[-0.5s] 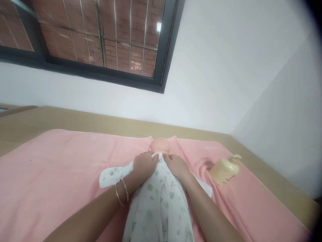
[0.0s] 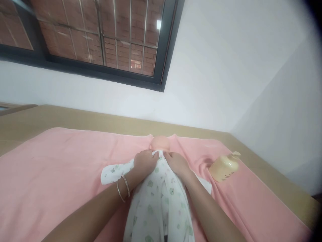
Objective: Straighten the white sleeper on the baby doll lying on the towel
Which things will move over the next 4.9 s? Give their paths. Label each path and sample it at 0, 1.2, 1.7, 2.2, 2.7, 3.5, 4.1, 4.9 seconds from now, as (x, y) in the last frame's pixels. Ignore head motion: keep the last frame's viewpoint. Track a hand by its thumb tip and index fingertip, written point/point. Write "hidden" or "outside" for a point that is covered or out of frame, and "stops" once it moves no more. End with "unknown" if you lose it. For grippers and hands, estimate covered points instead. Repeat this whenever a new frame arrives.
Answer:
white patterned baby sleeper: (159, 196) (159, 194) (159, 194) (158, 195) (159, 194) (159, 196) (162, 202) (160, 198)
left hand: (156, 152)/(154, 158) (155, 153)/(152, 159) (155, 152)/(152, 160) (155, 152)/(153, 161) (154, 152)/(153, 160) (153, 153)/(153, 159) (156, 157)/(153, 164) (155, 153)/(153, 160)
right hand: (165, 151)/(166, 160) (165, 154)/(167, 161) (165, 152)/(166, 161) (165, 154)/(166, 163) (165, 154)/(166, 166) (163, 154)/(166, 163) (162, 161)/(166, 168) (165, 154)/(167, 158)

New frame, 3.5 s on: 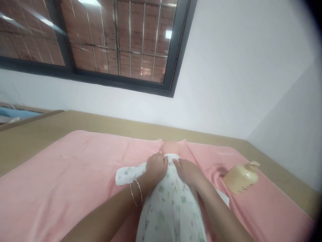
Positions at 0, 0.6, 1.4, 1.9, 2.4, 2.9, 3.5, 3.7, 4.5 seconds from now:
white patterned baby sleeper: (170, 200) (173, 207) (172, 202) (171, 202) stops
right hand: (174, 158)/(177, 167) (174, 165)/(177, 172) (176, 158)/(178, 163) (176, 157)/(177, 163) (175, 157)/(177, 162) (175, 157)/(177, 163) (175, 161)/(178, 167) (180, 157)/(180, 167) (178, 159)/(179, 167)

